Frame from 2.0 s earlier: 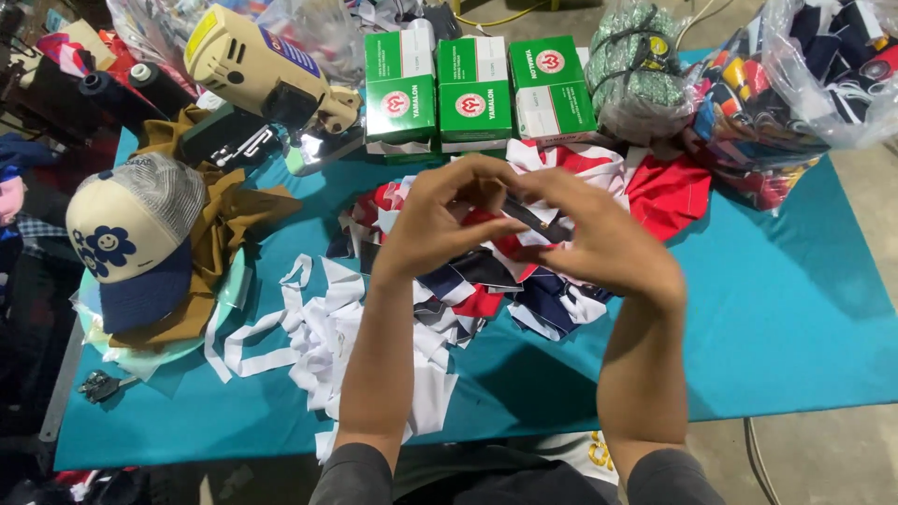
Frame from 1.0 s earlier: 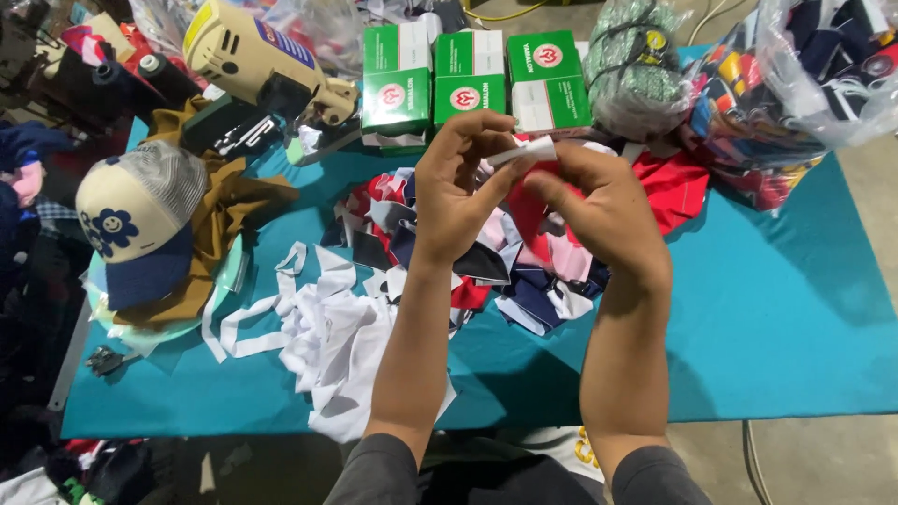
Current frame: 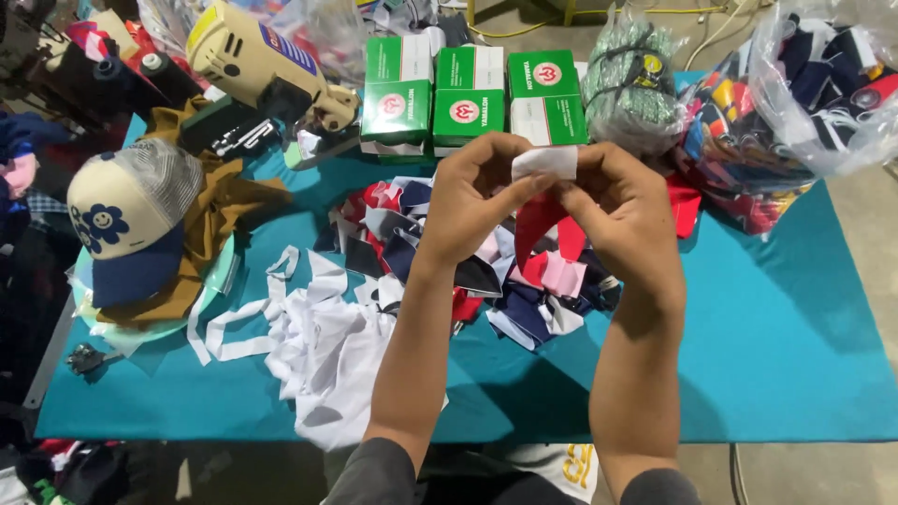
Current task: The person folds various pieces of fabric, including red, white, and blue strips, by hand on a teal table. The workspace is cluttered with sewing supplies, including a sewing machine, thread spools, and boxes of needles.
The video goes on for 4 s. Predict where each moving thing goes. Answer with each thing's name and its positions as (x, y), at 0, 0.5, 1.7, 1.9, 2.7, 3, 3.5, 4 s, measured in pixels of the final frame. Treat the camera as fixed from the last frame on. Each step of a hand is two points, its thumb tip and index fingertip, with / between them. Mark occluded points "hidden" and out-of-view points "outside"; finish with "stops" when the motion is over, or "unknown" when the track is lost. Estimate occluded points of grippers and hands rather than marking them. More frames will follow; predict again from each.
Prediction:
left hand: (550, 180)/(541, 151) (536, 172)/(538, 152) (539, 166)/(548, 146) (535, 165)/(545, 145) (548, 171)/(555, 158) (542, 163)/(556, 144) (527, 163)/(548, 165) (528, 169)/(555, 176)
right hand: (561, 187)/(553, 161) (567, 165)/(562, 151) (584, 145)/(563, 156) (564, 158)/(559, 153) (565, 158)/(562, 156) (571, 159)/(571, 150) (597, 154)/(578, 155) (559, 171)/(560, 163)

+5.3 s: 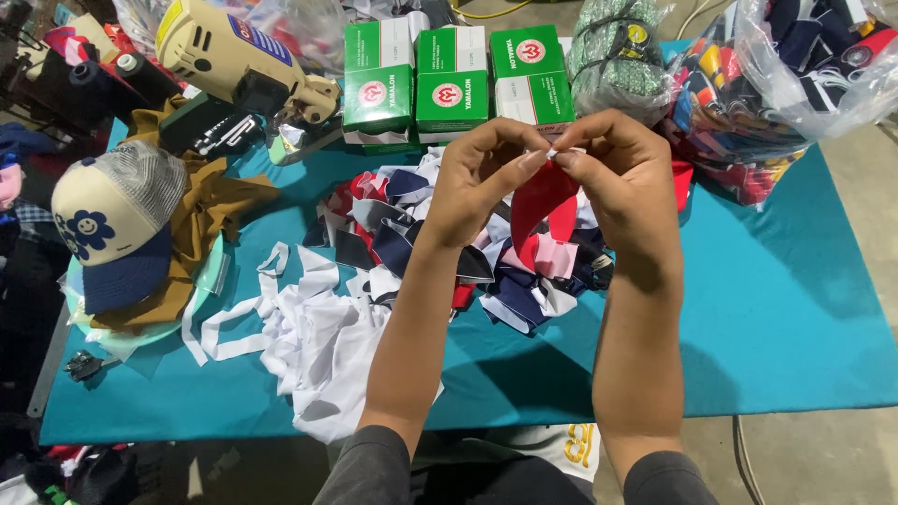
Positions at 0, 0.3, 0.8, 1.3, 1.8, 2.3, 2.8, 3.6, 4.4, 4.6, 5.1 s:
left hand: (537, 159)/(544, 141) (541, 160)/(549, 138) (532, 167)/(539, 144) (533, 160)/(543, 136) (530, 164)/(537, 145) (530, 160)/(536, 135) (527, 161)/(535, 137) (523, 152)/(530, 126) (541, 163)/(542, 126) (553, 169)/(553, 135) (537, 152)/(529, 119)
right hand: (559, 156)/(561, 145) (551, 158)/(555, 145) (545, 153)/(547, 138) (548, 150)/(552, 139) (547, 154)/(551, 141) (545, 149)/(552, 135) (544, 151)/(548, 138) (542, 145)/(542, 130) (642, 146)/(628, 52) (624, 140)/(628, 54) (545, 151)/(546, 139)

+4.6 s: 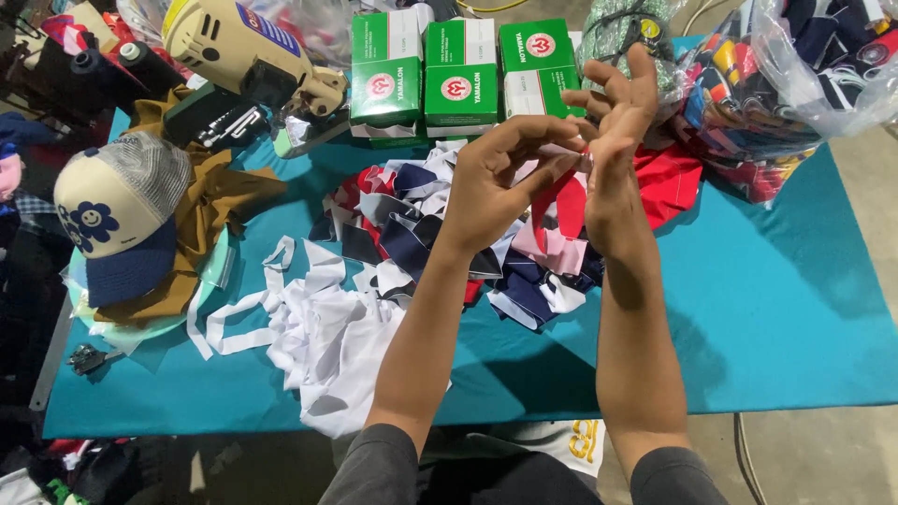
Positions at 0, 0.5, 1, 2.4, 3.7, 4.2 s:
left hand: (572, 164)/(574, 131) (556, 148)/(550, 113) (550, 152)/(547, 125) (557, 154)/(560, 128) (554, 160)/(551, 116) (550, 147)/(551, 120)
right hand: (643, 136)/(648, 49) (563, 147)/(564, 135) (571, 142)/(567, 131) (572, 146)/(575, 128) (575, 137)/(575, 122) (567, 139)/(563, 122)

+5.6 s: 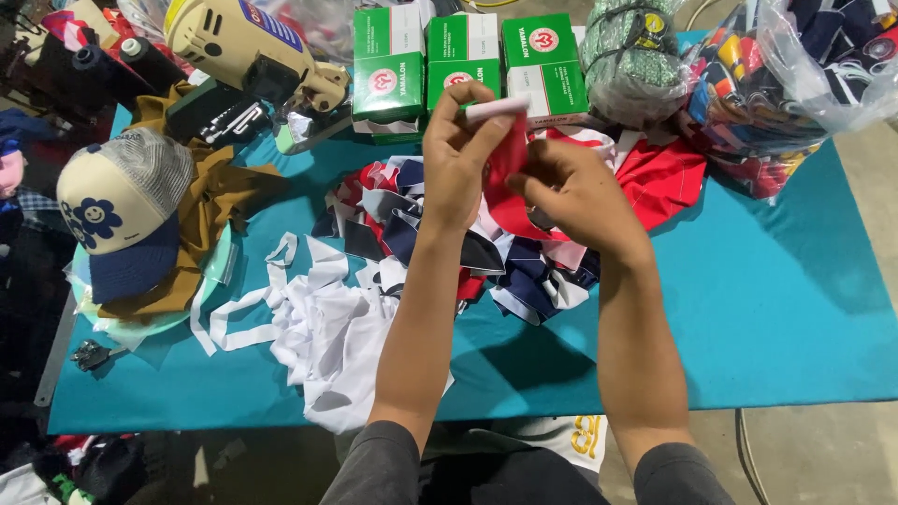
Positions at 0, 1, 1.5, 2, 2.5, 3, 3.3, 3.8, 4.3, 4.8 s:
red and white fabric strip: (507, 161) (596, 193) (535, 159) (537, 184) (527, 176) (532, 177) (543, 173) stops
left hand: (503, 115)/(487, 101) (574, 191)/(578, 189) (509, 111)/(513, 114) (558, 153)/(541, 96) (526, 131)/(543, 124) (530, 132)/(543, 137) (541, 133)/(542, 127) (536, 133)/(544, 122) (520, 139)/(535, 131) (542, 148)/(545, 121)
right hand: (527, 187)/(520, 185) (647, 144)/(635, 151) (530, 188)/(546, 124) (554, 137)/(562, 137) (553, 136)/(564, 111) (560, 133)/(564, 120) (565, 124)/(558, 123) (559, 129)/(558, 128) (571, 145)/(563, 132) (564, 145)/(568, 113)

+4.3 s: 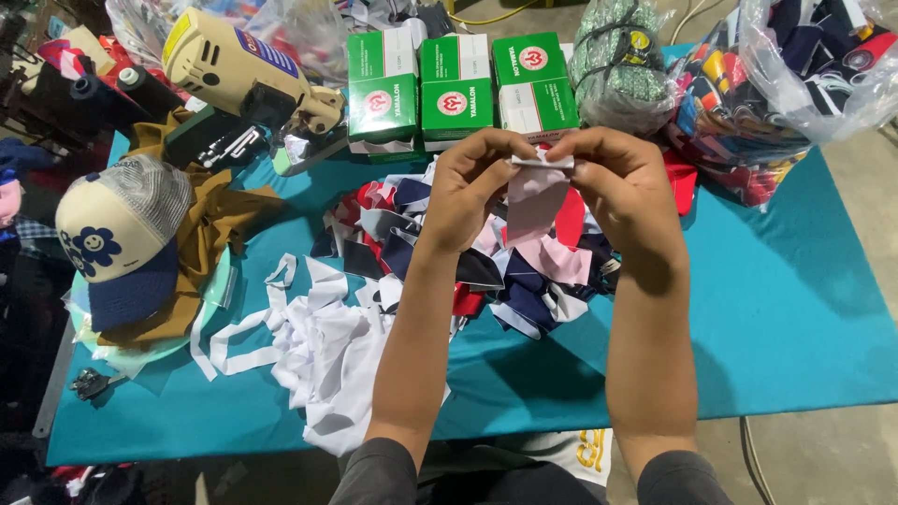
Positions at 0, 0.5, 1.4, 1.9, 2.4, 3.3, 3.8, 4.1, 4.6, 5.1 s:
left hand: (514, 159)/(529, 151) (537, 168)/(539, 142) (531, 173)/(543, 157) (546, 170)/(546, 144) (537, 166)/(539, 149) (532, 159)/(538, 140) (537, 161)/(548, 146) (535, 169)/(547, 157) (550, 182)/(558, 161) (544, 172)/(556, 155)
right hand: (565, 164)/(556, 152) (558, 164)/(561, 133) (583, 162)/(561, 146) (553, 158)/(556, 136) (547, 155)/(547, 142) (542, 165)/(541, 153) (554, 166)/(556, 145) (556, 171)/(555, 152) (568, 167)/(566, 152) (571, 176)/(589, 83)

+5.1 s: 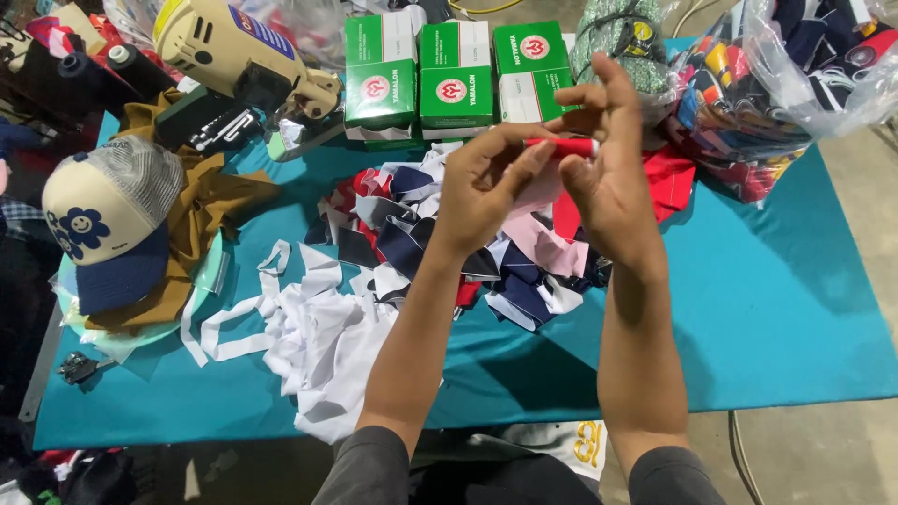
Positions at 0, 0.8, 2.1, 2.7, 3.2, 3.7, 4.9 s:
left hand: (543, 155)/(555, 138) (538, 158)/(543, 137) (543, 161)/(548, 128) (529, 150)/(540, 148) (533, 155)/(538, 142) (537, 156)/(543, 140) (540, 160)/(537, 121)
right hand: (571, 157)/(592, 62) (551, 155)/(549, 137) (556, 147)/(560, 137) (560, 146)/(562, 130) (545, 160)/(552, 128) (553, 153)/(556, 129) (563, 153)/(565, 130)

